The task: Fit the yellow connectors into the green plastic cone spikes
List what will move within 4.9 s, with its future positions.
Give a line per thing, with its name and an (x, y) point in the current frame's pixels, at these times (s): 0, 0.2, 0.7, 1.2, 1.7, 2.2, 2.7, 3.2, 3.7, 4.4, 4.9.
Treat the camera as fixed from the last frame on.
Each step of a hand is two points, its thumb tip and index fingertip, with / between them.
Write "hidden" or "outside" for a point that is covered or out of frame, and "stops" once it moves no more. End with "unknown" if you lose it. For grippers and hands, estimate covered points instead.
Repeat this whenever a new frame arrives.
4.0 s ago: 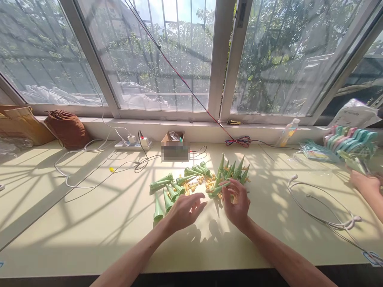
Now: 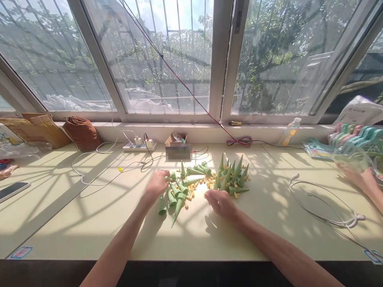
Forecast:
green plastic cone spike: (168, 180) (168, 180) (167, 182) (199, 192) (198, 195) (198, 196) (198, 189) (184, 180) (186, 182) stops
left hand: (168, 179)/(170, 178) (168, 181)/(169, 181) (169, 178)/(169, 181) (201, 187)/(197, 191) (201, 190)/(199, 194) (201, 187)/(196, 190) (202, 188)/(202, 190) (188, 178)/(188, 182) (191, 180)/(189, 184) stops
right hand: (208, 195)/(214, 204) (208, 194)/(215, 204) (208, 194)/(210, 202) (209, 198)/(206, 201) (209, 195)/(205, 198) (202, 206)/(203, 198) (207, 199)/(204, 194) (206, 199)/(201, 197) (193, 224)/(189, 212) (196, 211)/(197, 212) (194, 221)/(190, 205)

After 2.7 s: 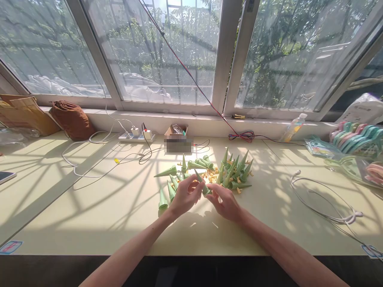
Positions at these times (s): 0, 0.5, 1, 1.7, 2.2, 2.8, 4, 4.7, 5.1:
green plastic cone spike: (202, 185) (188, 175) (190, 177) (191, 178) (192, 178) (192, 178) (192, 179) (193, 179) (197, 184)
small yellow connector: hidden hidden hidden hidden hidden hidden hidden (202, 192) (211, 182)
left hand: (204, 183)/(204, 185) (190, 172)/(189, 176) (193, 174)/(191, 179) (193, 174)/(191, 178) (194, 174)/(191, 179) (194, 174)/(192, 179) (196, 175)/(192, 180) (196, 175)/(193, 180) (198, 176)/(194, 184)
right hand: (209, 195)/(205, 189) (207, 194)/(202, 192) (194, 219)/(189, 206) (197, 206)/(198, 207) (194, 216)/(190, 200) (194, 214)/(193, 205) (198, 209)/(194, 213) (206, 193)/(202, 195) (215, 186)/(210, 184)

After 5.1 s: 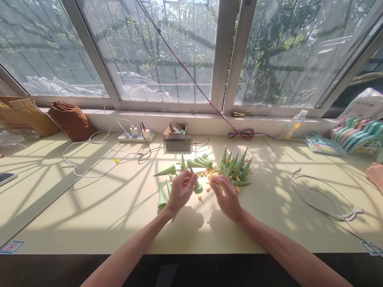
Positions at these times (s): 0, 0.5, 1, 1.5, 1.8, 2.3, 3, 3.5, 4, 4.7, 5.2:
green plastic cone spike: (196, 183) (199, 185) (199, 186) (199, 187) (200, 187) stops
small yellow connector: (210, 181) (207, 184) (206, 185) stops
left hand: (197, 175)/(193, 183) (200, 178)/(196, 185) (202, 180)/(198, 186) (203, 180)/(198, 187) (204, 181)/(198, 187) (203, 182)/(199, 187) (202, 185)/(198, 191) (202, 185)/(197, 191) (202, 185)/(198, 190) (203, 185)/(199, 191) (204, 188)/(201, 194)
right hand: (214, 184)/(209, 183) (211, 188)/(207, 184) (210, 188)/(206, 185) (210, 189)/(205, 187) (210, 189)/(205, 187) (210, 189)/(205, 188) (209, 190)/(205, 190) stops

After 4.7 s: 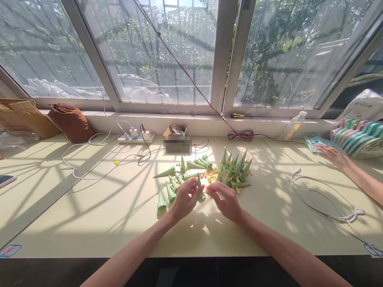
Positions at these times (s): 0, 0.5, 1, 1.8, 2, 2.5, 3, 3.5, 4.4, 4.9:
left hand: (203, 186)/(199, 192) (204, 190)/(201, 195) (203, 183)/(200, 189) (200, 176)/(198, 186) (202, 177)/(199, 186) (203, 180)/(200, 189) (202, 185)/(197, 191) (203, 188)/(200, 192) (208, 189)/(209, 181) (209, 193)/(211, 187)
right hand: (210, 192)/(207, 192) (210, 191)/(207, 193) (209, 190)/(207, 191) (209, 192)/(204, 191) (209, 193)/(203, 193) (209, 194)/(204, 197) (207, 195)/(205, 199) (207, 195)/(209, 200) (211, 186)/(211, 192) (212, 185)/(213, 193)

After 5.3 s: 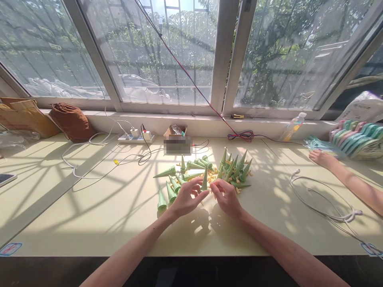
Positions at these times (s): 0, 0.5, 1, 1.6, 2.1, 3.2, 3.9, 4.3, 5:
green plastic cone spike: (205, 180) (203, 180) (202, 181) (204, 182) (203, 180) (205, 184) (206, 192) (206, 190) (207, 194)
left hand: (209, 191)/(209, 184) (207, 185)/(205, 187) (208, 188)/(207, 184) (207, 190)/(209, 184) (208, 189)/(207, 181) (203, 182)/(206, 181) (202, 184)/(205, 183) (205, 182)/(204, 180) (206, 186)/(205, 181)

